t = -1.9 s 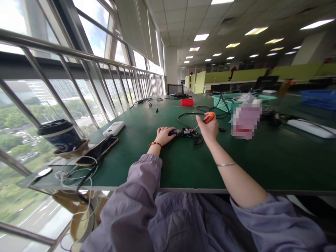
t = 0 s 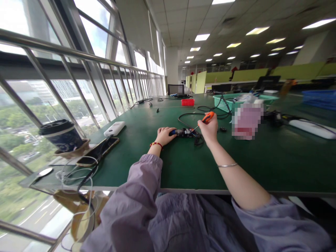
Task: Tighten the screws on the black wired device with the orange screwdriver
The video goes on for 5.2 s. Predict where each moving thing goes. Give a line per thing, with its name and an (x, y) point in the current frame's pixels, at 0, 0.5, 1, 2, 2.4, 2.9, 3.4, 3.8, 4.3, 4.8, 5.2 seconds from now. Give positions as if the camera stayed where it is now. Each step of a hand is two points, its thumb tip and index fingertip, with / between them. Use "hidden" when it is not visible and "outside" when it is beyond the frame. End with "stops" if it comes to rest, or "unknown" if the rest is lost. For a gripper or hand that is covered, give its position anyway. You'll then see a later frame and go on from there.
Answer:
orange screwdriver: (205, 119) (205, 121) (206, 121) (204, 120) (203, 119) (205, 118) (206, 119) (203, 123) (199, 125) (195, 126) (195, 126)
black wired device: (180, 132) (180, 132) (180, 132) (180, 132) (180, 132) (180, 132) (181, 133) (179, 134) (140, 129) (125, 129) (125, 127)
left hand: (176, 135)/(177, 130) (176, 135)/(176, 130) (176, 135)/(176, 130) (176, 135)/(176, 130) (176, 135)/(176, 130) (176, 135)/(176, 130) (178, 131)/(178, 127) (178, 136)/(175, 134) (145, 131)/(140, 130) (119, 131)/(121, 126) (121, 130)/(121, 125)
right hand: (200, 120)/(204, 117) (198, 121)/(204, 118) (199, 119)/(204, 119) (199, 121)/(202, 118) (198, 121)/(201, 117) (199, 121)/(203, 117) (198, 121)/(202, 115) (196, 123)/(193, 125) (193, 124)/(190, 126) (189, 127)/(187, 129) (188, 125)/(188, 126)

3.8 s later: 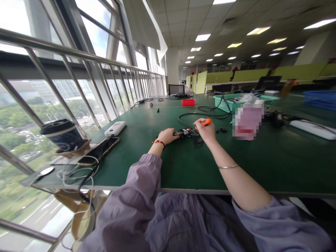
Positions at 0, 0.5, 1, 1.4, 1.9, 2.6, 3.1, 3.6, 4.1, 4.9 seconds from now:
orange screwdriver: (203, 123) (199, 125) (196, 126) (196, 126) (206, 123) (198, 130) (196, 131) (195, 131) (193, 131) (192, 132)
black wired device: (180, 134) (141, 129) (126, 128) (125, 127) (188, 134) (182, 133) (179, 134) (179, 133) (181, 132) (183, 132)
left hand: (179, 136)/(175, 134) (145, 131)/(140, 129) (120, 131)/(121, 126) (121, 130)/(122, 125) (184, 137)/(185, 131) (136, 137)/(142, 129) (138, 133)/(140, 134) (150, 134)/(151, 135) (175, 141)/(179, 143) (181, 131)/(185, 131)
right hand: (197, 123)/(194, 125) (193, 124)/(191, 126) (190, 127)/(188, 129) (189, 125)/(188, 126) (201, 122)/(201, 117) (194, 132)/(194, 127) (191, 136)/(192, 132) (190, 134)/(192, 131) (187, 136)/(192, 132) (186, 137)/(191, 133)

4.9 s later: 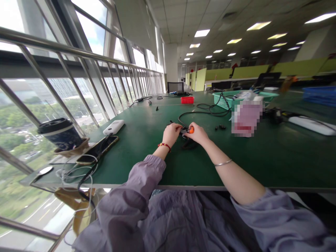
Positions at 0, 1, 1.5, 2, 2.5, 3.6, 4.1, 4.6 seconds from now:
orange screwdriver: (191, 130) (191, 130) (192, 130) (192, 129) (191, 130) (199, 120) stops
left hand: (180, 128)/(183, 128) (182, 131)/(181, 131) (177, 135)/(177, 135) (182, 133)/(186, 131) (185, 132)/(186, 132) (177, 132)/(180, 123) (178, 134)/(175, 128) (178, 134)/(175, 129)
right hand: (185, 135)/(189, 130) (188, 134)/(189, 130) (188, 134)/(189, 131) (188, 134)/(189, 130) (188, 134)/(189, 130) (197, 113)/(200, 120) stops

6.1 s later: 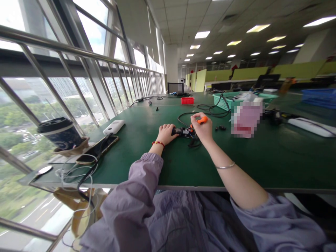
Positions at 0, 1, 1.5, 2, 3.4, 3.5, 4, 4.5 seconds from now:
orange screwdriver: (200, 122) (199, 121) (196, 119) (197, 117) (196, 117) (193, 113) (195, 113) (198, 118)
right hand: (192, 118)/(193, 119) (192, 119)/(195, 116) (189, 121)/(193, 115) (190, 121)/(194, 114) (190, 120)/(193, 114) (189, 120)/(196, 111) (190, 120)/(200, 107) (190, 120)/(197, 110)

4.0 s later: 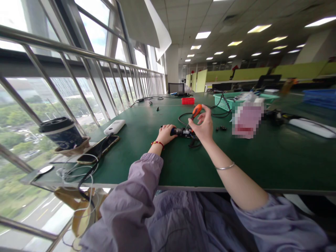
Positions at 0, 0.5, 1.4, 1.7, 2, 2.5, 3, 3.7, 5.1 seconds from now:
orange screwdriver: (195, 113) (198, 119) (196, 116) (195, 116) (198, 123) (199, 122) (200, 122) (199, 123) (204, 120)
right hand: (190, 120)/(201, 107) (190, 120)/(197, 110) (191, 119)/(198, 111) (190, 121)/(197, 110) (189, 120)/(192, 117) (191, 119)/(194, 118) (191, 119)/(192, 118) (190, 121)/(192, 117) (199, 118)/(200, 123)

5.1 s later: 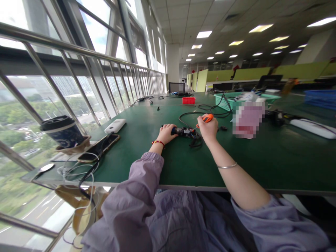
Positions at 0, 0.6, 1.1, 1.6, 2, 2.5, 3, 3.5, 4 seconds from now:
orange screwdriver: (205, 120) (204, 119) (203, 119) (201, 118) (204, 120) (204, 120) (199, 123) (194, 125) (193, 126)
black wired device: (181, 132) (180, 131) (180, 131) (180, 131) (180, 131) (180, 131) (179, 132) (134, 130) (129, 129)
left hand: (177, 135)/(177, 128) (177, 135)/(177, 128) (177, 135)/(177, 128) (177, 135)/(177, 128) (177, 135)/(177, 128) (177, 135)/(177, 128) (179, 135)/(175, 133) (141, 130)/(135, 131) (124, 130)/(125, 128)
right hand: (200, 117)/(201, 122) (195, 118)/(197, 120) (197, 119)/(199, 117) (195, 119)/(197, 114) (196, 117)/(199, 115) (199, 117)/(202, 115) (193, 118)/(193, 125) (189, 120)/(189, 127) (187, 123)/(188, 128)

